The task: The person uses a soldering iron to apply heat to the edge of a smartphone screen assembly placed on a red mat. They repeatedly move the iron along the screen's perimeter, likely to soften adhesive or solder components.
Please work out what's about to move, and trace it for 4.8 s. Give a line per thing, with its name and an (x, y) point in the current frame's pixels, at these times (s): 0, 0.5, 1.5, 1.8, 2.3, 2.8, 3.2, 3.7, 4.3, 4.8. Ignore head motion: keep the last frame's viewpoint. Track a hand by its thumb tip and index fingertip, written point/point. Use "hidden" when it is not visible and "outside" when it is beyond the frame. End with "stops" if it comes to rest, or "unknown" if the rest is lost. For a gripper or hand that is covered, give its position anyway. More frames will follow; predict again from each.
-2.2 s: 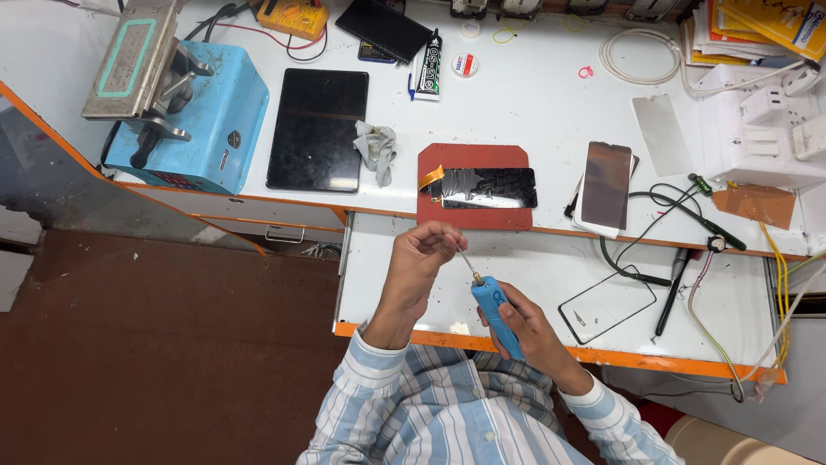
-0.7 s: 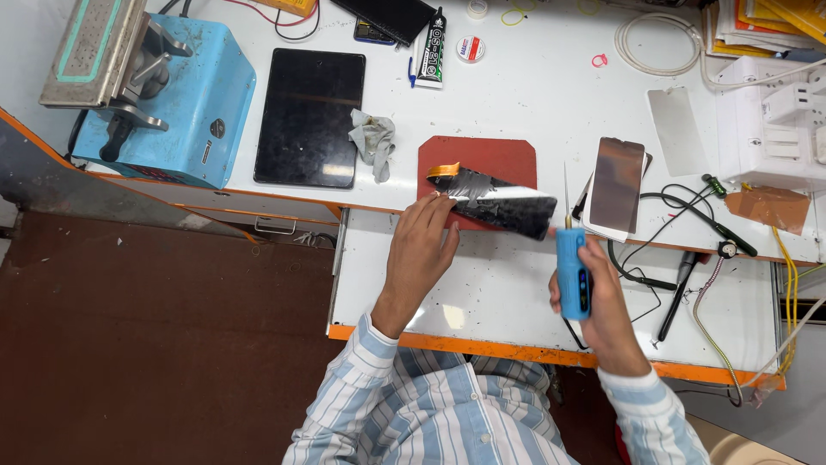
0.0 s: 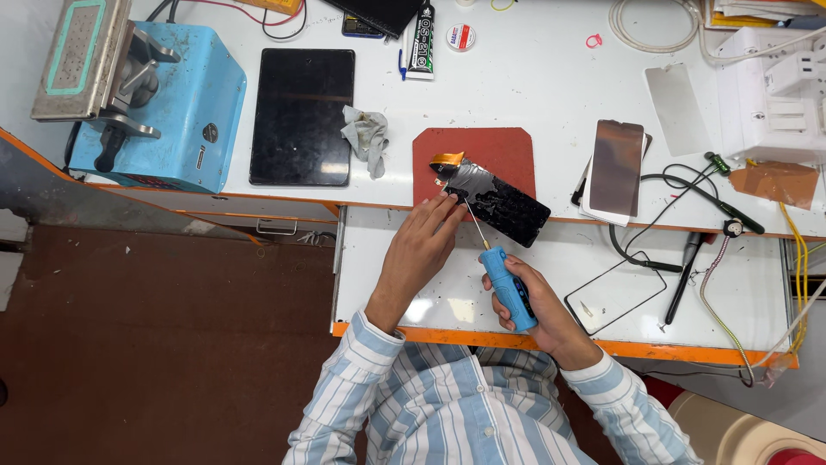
blue handheld tool with metal tip: (507, 287) (504, 288) (501, 285) (501, 285) (503, 283) (514, 287) (533, 263) (513, 281) stops
left hand: (453, 232)/(462, 207) (457, 236)/(470, 209) (457, 238)/(467, 208) (460, 239)/(470, 208) (463, 238)/(475, 207) (471, 237)/(476, 209) (481, 222)/(478, 196) (474, 227)/(479, 203) stops
right hand: (510, 259)/(491, 271) (510, 261)/(479, 264) (506, 259)/(477, 262) (508, 259)/(478, 262) (510, 258)/(481, 259) (521, 267)/(501, 267) (542, 242)/(521, 240) (516, 257)/(500, 268) (517, 258)/(497, 261) (515, 256)/(494, 264)

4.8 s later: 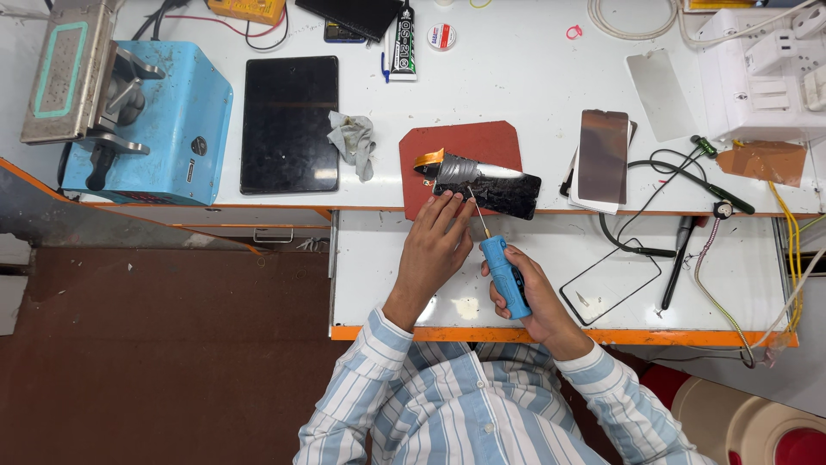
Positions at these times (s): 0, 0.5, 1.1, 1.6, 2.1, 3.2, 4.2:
blue handheld tool with metal tip: (505, 275) (513, 278) (503, 299) (535, 284) (534, 250) (531, 241) (513, 281)
black phone screen with orange flex cable: (488, 187) (487, 185) (485, 184) (485, 184) (483, 190) (472, 196) (477, 183)
left hand: (466, 229)/(472, 200) (464, 204)/(463, 191) (459, 220)/(461, 224) (359, 265)/(350, 269) (468, 215)/(476, 189) (434, 222)/(428, 214) (455, 233)/(469, 204)
right hand: (511, 250)/(491, 260) (519, 258)/(492, 249) (510, 286)/(483, 273) (544, 271)/(521, 257) (541, 234)/(523, 223) (535, 222)/(519, 214) (514, 255)/(497, 263)

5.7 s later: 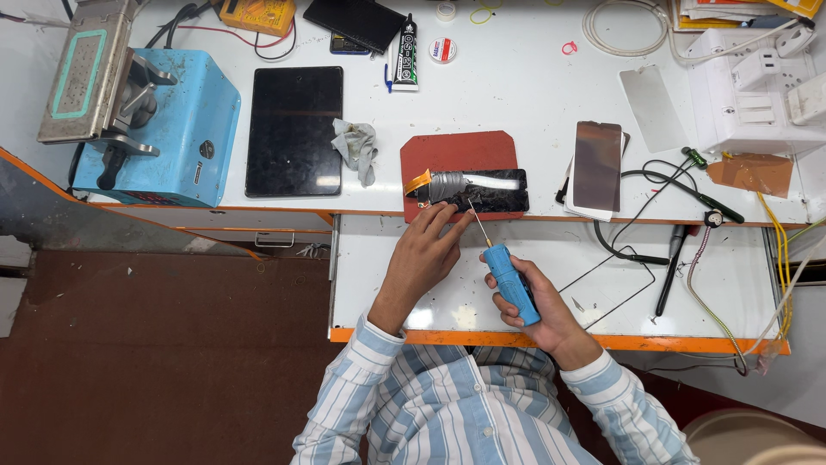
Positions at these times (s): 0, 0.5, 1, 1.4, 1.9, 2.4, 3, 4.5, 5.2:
blue handheld tool with metal tip: (510, 283) (508, 282) (515, 282) (512, 282) (511, 281) (519, 272) (526, 251) (511, 281) (506, 285)
left hand: (457, 245)/(471, 215) (458, 247)/(475, 214) (461, 247)/(475, 216) (462, 249)/(477, 216) (462, 247)/(472, 216) (472, 237)/(466, 196) (474, 222)/(466, 198) (470, 241)/(481, 211) (466, 232)/(470, 220)
right hand: (516, 259)/(484, 261) (514, 257)/(482, 260) (519, 257)/(487, 260) (519, 258)/(487, 261) (516, 254)/(494, 266) (528, 250)/(508, 252) (533, 230)/(515, 228) (518, 256)/(498, 266) (513, 262)/(494, 264)

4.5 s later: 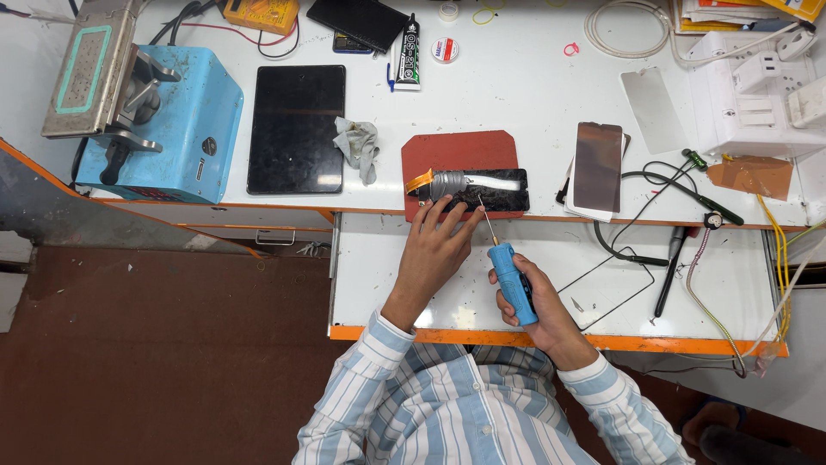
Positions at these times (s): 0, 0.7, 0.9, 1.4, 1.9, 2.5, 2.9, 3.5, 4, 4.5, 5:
blue handheld tool with metal tip: (511, 282) (506, 285) (510, 285) (506, 290) (519, 285) (541, 252) (515, 297) (533, 296) (537, 247) (537, 285) (522, 284)
black phone screen with orange flex cable: (478, 191) (478, 190) (479, 190) (478, 190) (478, 190) (479, 190) (479, 187) (479, 187) (475, 190) (476, 211) (482, 213)
left hand: (471, 241)/(482, 211) (466, 232)/(471, 220) (466, 232)/(470, 218) (463, 232)/(482, 208) (467, 229)/(472, 214) (464, 215)/(464, 201) (489, 226)/(492, 231) (299, 224)/(300, 200) (413, 185)/(413, 171) (431, 153)/(440, 147) (493, 135)/(488, 125)
right hand: (518, 256)/(498, 266) (513, 262)/(494, 264) (517, 262)/(498, 266) (515, 266)/(496, 271) (528, 265)/(509, 258) (546, 233)/(523, 221) (522, 288)/(502, 267) (534, 288)/(525, 266) (540, 230)/(525, 208) (547, 266)/(523, 259) (525, 265)/(505, 257)

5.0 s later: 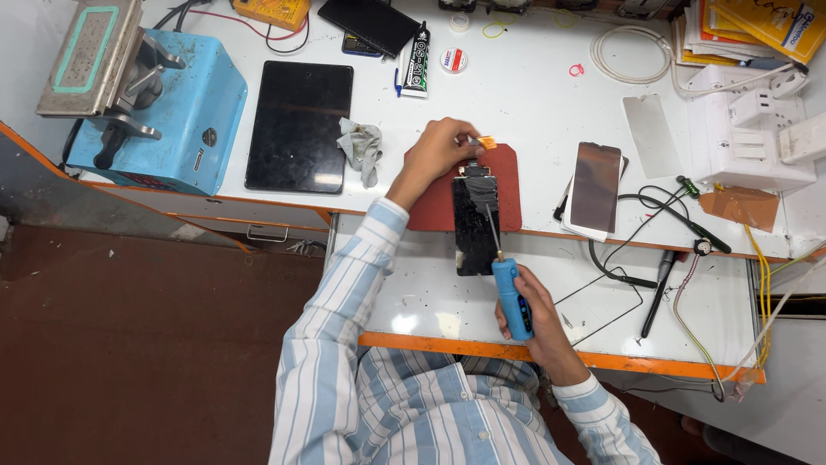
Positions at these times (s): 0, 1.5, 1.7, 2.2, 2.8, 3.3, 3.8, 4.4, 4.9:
blue handheld tool with metal tip: (511, 296) (526, 293) (524, 292) (520, 288) (518, 285) (525, 282) (542, 254) (531, 258) (528, 260)
black phone screen with orange flex cable: (476, 223) (465, 200) stops
left hand: (493, 147)/(489, 137) (462, 250)/(472, 221) (459, 249)/(473, 220) (462, 248)/(477, 218) (464, 242)/(483, 215) stops
right hand: (516, 277)/(496, 268) (520, 276)/(510, 273) (516, 275)/(507, 270) (516, 269)/(504, 269) (518, 265)/(504, 271) (521, 263)/(511, 260) (528, 256)/(534, 238) (519, 257)/(525, 244) (518, 259)/(524, 243)

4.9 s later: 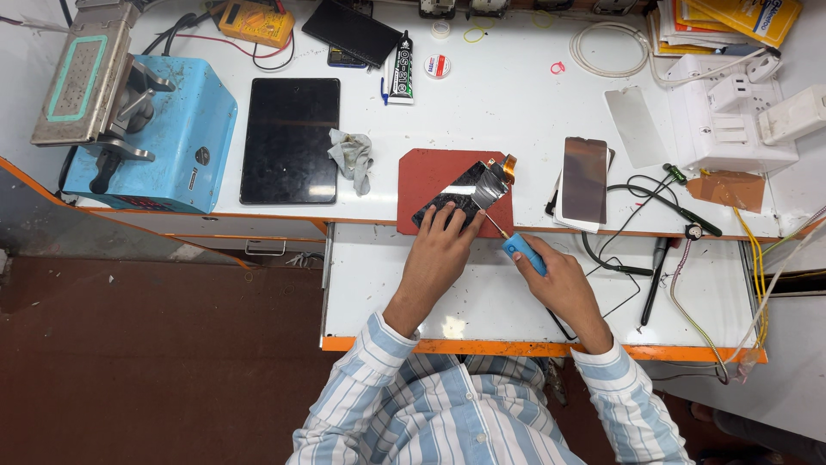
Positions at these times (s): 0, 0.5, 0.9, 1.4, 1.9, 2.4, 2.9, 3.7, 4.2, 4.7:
blue handheld tool with metal tip: (525, 257) (535, 254) (524, 263) (519, 264) (535, 269) (538, 269) (521, 283) (508, 284) (506, 285) (502, 287)
right hand: (515, 257)/(520, 240) (526, 246)/(529, 231) (514, 260)/(516, 247) (514, 261)/(514, 251) (544, 249)/(519, 244) (545, 247)/(523, 233) (519, 266)/(504, 266) (511, 260)/(487, 267) (510, 261)/(484, 265) (504, 266)/(489, 272)

